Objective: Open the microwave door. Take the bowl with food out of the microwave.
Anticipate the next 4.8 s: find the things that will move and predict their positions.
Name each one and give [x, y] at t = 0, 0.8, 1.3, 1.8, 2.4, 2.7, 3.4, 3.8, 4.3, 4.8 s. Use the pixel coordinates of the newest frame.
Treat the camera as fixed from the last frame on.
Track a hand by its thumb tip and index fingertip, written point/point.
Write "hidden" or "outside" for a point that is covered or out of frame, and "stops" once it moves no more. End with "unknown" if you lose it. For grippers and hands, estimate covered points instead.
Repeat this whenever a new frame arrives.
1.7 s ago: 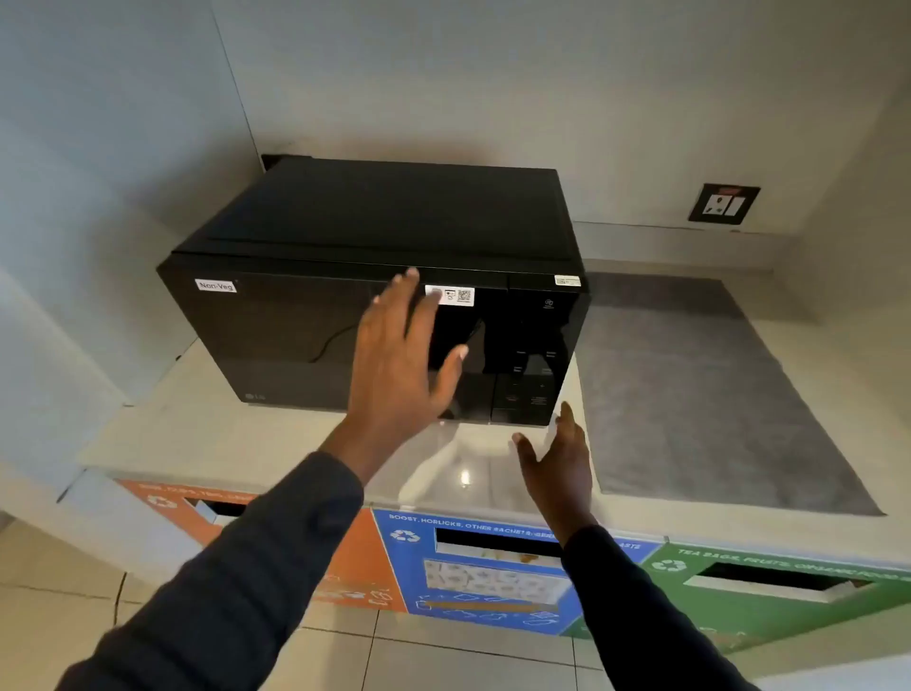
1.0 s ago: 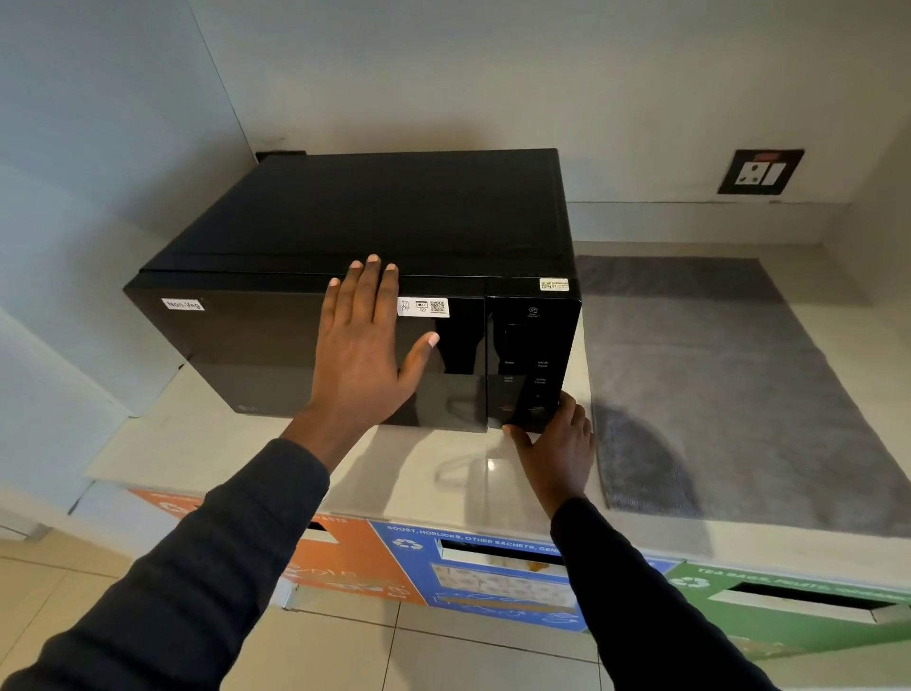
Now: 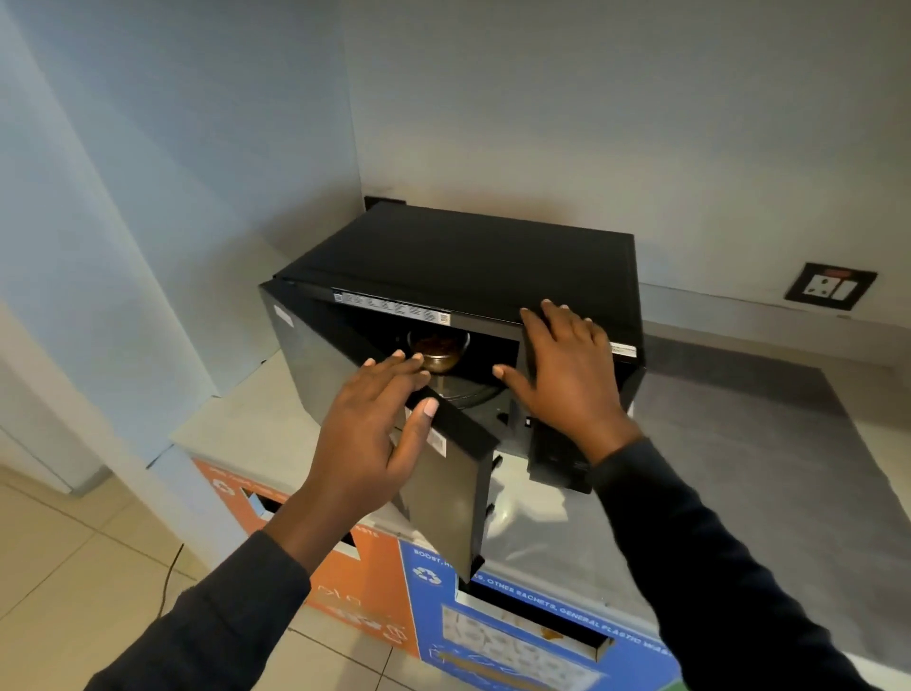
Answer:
black microwave door: [382, 427] [221, 497] [195, 489] [184, 485] [166, 461] [241, 391] stops
glass bowl of orange food: [438, 349] [438, 349] [438, 349] [438, 349] [438, 349] [438, 349] [438, 349] [438, 349] [440, 349] [432, 369]
left hand: [420, 403]/[422, 378] [305, 398]/[261, 406] [265, 422]/[243, 327] [272, 443]/[233, 353] [304, 430]/[248, 345] [347, 476]/[316, 423] [358, 364]/[383, 360] [380, 329]/[401, 334] [386, 318]/[415, 323] [371, 350]/[413, 345]
right hand: [500, 362]/[530, 311] [499, 375]/[533, 315] [495, 372]/[533, 312] [493, 370]/[531, 312] [446, 386]/[495, 334] [406, 447]/[453, 419] [463, 372]/[469, 370] [480, 344]/[480, 344] [481, 331]/[470, 329] [475, 362]/[463, 355]

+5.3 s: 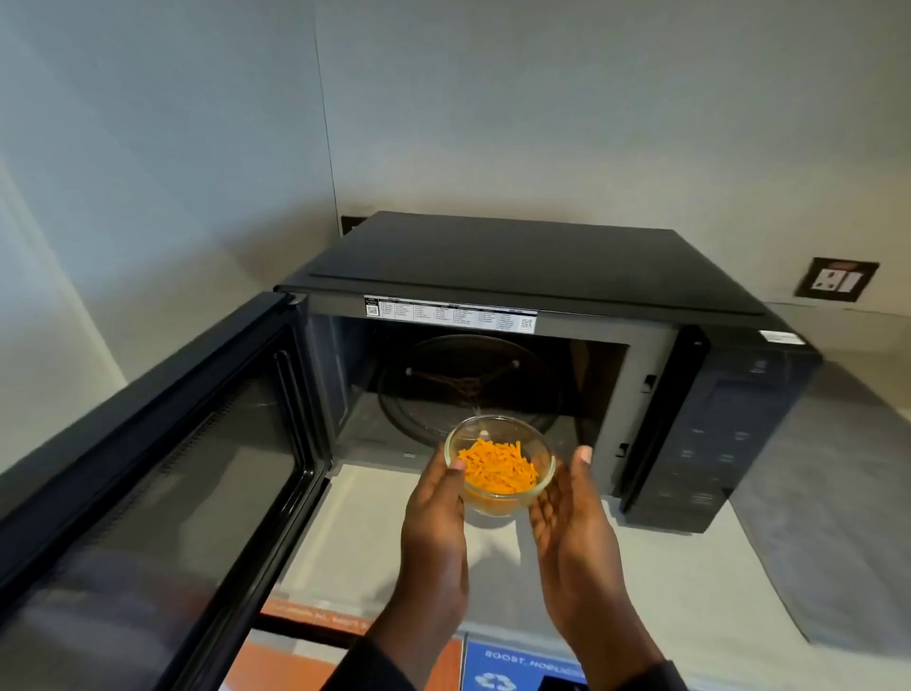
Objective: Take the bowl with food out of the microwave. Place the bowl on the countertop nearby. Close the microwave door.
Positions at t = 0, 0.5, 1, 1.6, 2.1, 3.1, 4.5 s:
black microwave door: [157, 520] [157, 520] [157, 520] [157, 520] [157, 520] [157, 520] [158, 664]
glass bowl of orange food: [498, 466] [652, 555] outside outside [893, 441] hidden [895, 461]
left hand: [456, 460]/[472, 441] [634, 571]/[613, 510] outside outside [873, 471]/[856, 440] outside [317, 396]/[252, 312]
right hand: [577, 450]/[520, 444] [696, 566]/[695, 515] outside outside [902, 458]/[893, 445] outside [635, 410]/[686, 337]

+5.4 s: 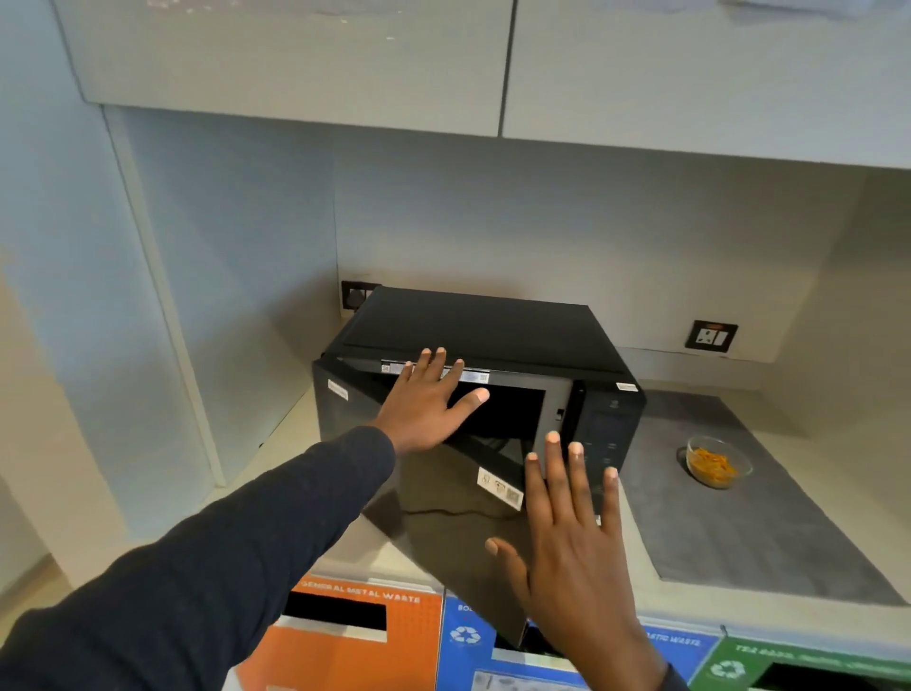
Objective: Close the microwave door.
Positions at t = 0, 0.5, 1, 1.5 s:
black microwave door: [416, 492] [445, 437] [446, 430] [443, 425]
left hand: [481, 392]/[459, 359] [515, 391]/[487, 346] [514, 388]/[488, 345] [511, 385]/[487, 347]
right hand: [493, 528]/[537, 468] [539, 429]/[578, 377] [569, 497]/[539, 511] [572, 472]/[536, 477]

